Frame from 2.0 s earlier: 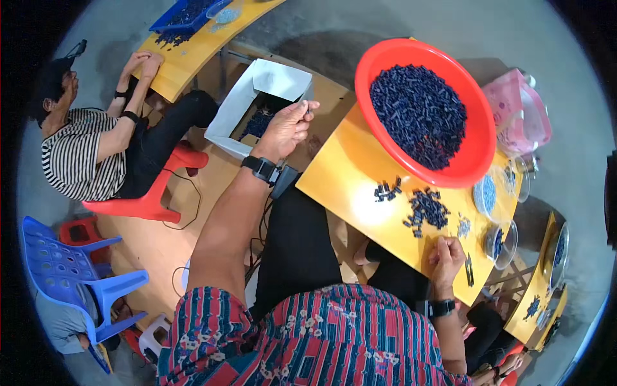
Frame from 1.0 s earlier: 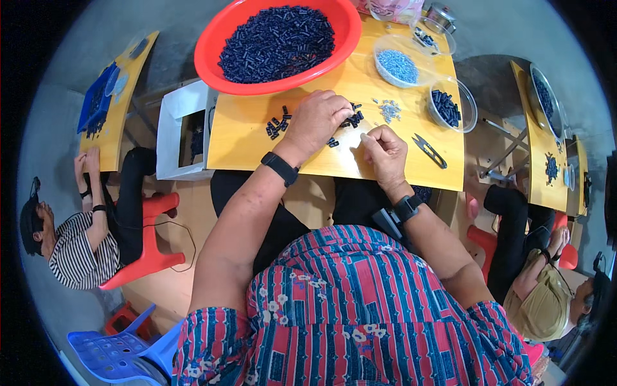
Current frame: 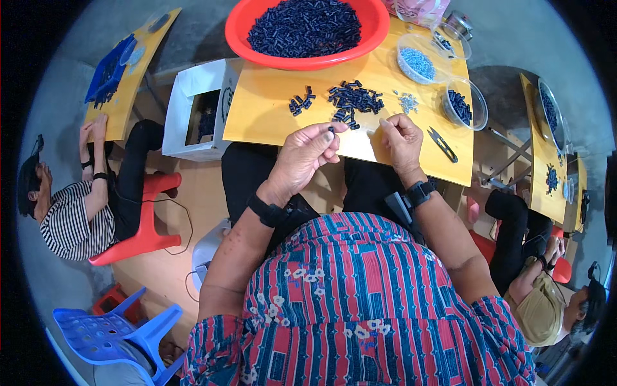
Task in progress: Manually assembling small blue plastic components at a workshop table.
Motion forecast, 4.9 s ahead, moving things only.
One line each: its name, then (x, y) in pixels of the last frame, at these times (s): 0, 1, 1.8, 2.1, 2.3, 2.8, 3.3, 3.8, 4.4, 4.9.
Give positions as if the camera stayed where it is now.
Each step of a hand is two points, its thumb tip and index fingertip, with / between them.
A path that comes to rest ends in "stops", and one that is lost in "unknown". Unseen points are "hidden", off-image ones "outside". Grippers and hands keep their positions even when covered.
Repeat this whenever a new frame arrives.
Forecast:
small dark blue plastic tube: (331, 129) hidden hidden (342, 139) (343, 146) (347, 157) (349, 159) (349, 156) (348, 147) (347, 141)
left hand: (329, 132)/(344, 127) (337, 133)/(339, 140) (341, 141)/(348, 138) (341, 146)/(347, 137) (343, 152)/(348, 143) (345, 165)/(347, 161) (346, 165)/(349, 165) (346, 160)/(350, 160) (344, 163)/(348, 163) (345, 146)/(344, 142)
right hand: (383, 120)/(385, 129) (394, 139)/(396, 141) (397, 118)/(397, 118) (397, 118)/(399, 116) (393, 125)/(394, 122) (358, 154)/(357, 147) (360, 161)/(356, 152) (356, 159)/(351, 154) (354, 169)/(352, 161) (375, 134)/(373, 129)

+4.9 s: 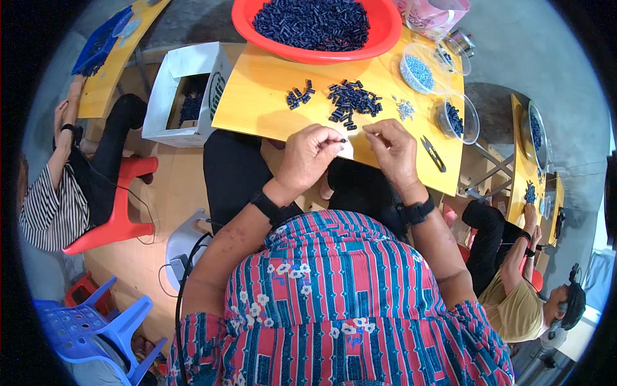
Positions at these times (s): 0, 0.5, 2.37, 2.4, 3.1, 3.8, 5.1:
small dark blue plastic tube: (342, 141) hidden (335, 147) (335, 148) (344, 161) (348, 171) (345, 167)
small dark blue plastic tube: hidden hidden (344, 151) (345, 151) (353, 156) (353, 166) (347, 165)
right hand: (370, 138)/(368, 132) (357, 127)/(352, 118) (348, 155)/(347, 148) (349, 155)/(348, 148) (357, 158)/(353, 154) (358, 166)/(356, 163) (353, 169)/(349, 162)

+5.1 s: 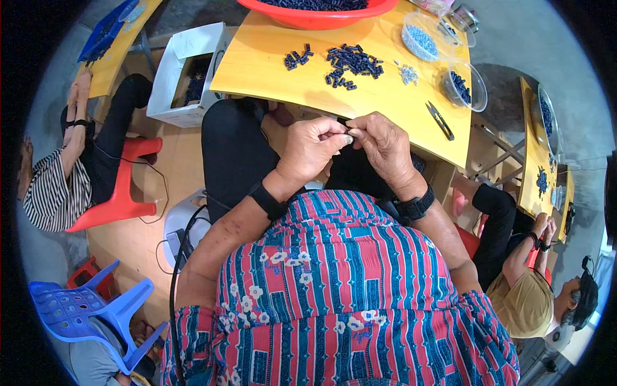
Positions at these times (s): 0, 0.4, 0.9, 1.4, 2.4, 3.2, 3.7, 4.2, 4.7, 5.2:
small dark blue plastic tube: (347, 132) (346, 131) (356, 123) (365, 116) hidden hidden hidden hidden hidden hidden
left hand: (347, 140)/(347, 136) (345, 136)/(347, 133) (357, 131)/(354, 129) (362, 120)/(359, 115) (355, 130)/(353, 112) (360, 137)/(359, 125) (360, 128)/(361, 115) (357, 128)/(355, 109) stops
right hand: (356, 134)/(352, 126) (359, 136)/(348, 123) (365, 130)/(363, 120) (383, 101)/(378, 95) (318, 144)/(312, 96) (332, 134)/(332, 86) (330, 118)/(333, 82) (316, 129)/(317, 90) (311, 135)/(310, 94) (311, 144)/(310, 98)

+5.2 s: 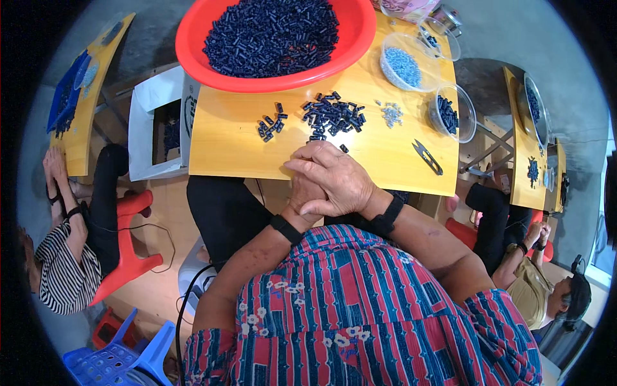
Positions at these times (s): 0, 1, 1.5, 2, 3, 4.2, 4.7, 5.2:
small dark blue plastic tube: hidden (344, 174) (401, 149) hidden hidden hidden hidden hidden
small dark blue plastic tube: (344, 149) (344, 149) (344, 149) (344, 149) (351, 155) (339, 177) (341, 180) (342, 169)
left hand: (344, 175)/(340, 158) (342, 179)/(342, 177) (331, 179)/(337, 172) (332, 180)/(335, 174) (330, 178)/(333, 174) (332, 172)/(334, 166) (334, 179)/(335, 174) (336, 172)/(335, 166)
right hand: (302, 210)/(293, 166) (346, 189)/(343, 169) (400, 152)/(409, 137) (415, 128)/(417, 118) (353, 152)/(352, 148) (343, 171)/(335, 162) (341, 176)/(336, 170) (392, 134)/(392, 130)

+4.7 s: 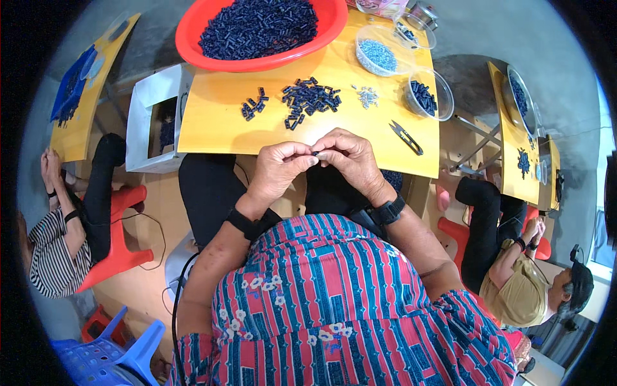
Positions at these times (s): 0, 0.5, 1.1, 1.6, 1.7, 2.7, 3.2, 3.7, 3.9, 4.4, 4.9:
tiny pale blue insert: hidden hidden (366, 112) (364, 112) (363, 112) (342, 127) (324, 141) (323, 140) (325, 135) (329, 132) (333, 130)
right hand: (319, 156)/(314, 150) (371, 120)/(371, 116) (368, 117)/(370, 111) (372, 118)/(369, 119) (372, 118)/(369, 118) (348, 126)/(347, 126) (330, 141)/(327, 144) (328, 139)/(325, 139) (330, 135)/(324, 132) (336, 131)/(328, 126) (335, 130)/(329, 126)

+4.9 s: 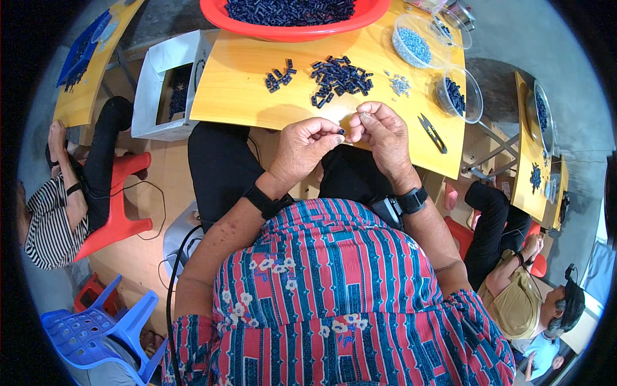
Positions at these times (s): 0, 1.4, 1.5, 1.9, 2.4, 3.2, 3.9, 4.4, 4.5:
small dark blue plastic tube: (341, 131) (345, 147) (345, 149) (343, 152) (344, 156) (340, 150) (337, 146) stops
tiny pale blue insert: (361, 114) (347, 143) (347, 145) (344, 150) (346, 156) hidden hidden hidden hidden
left hand: (339, 139)/(339, 133) (342, 155)/(346, 151) (342, 156)/(345, 152) (338, 159)/(341, 156) (342, 164)/(343, 162) (342, 163)/(338, 159) (334, 152)/(338, 148) stops
right hand: (363, 115)/(357, 110) (354, 143)/(348, 143) (354, 145)/(348, 144) (351, 150)/(345, 149) (353, 153)/(347, 154) (356, 163)/(347, 154) (349, 151)/(341, 143) (343, 158)/(339, 152) (342, 156)/(338, 149)

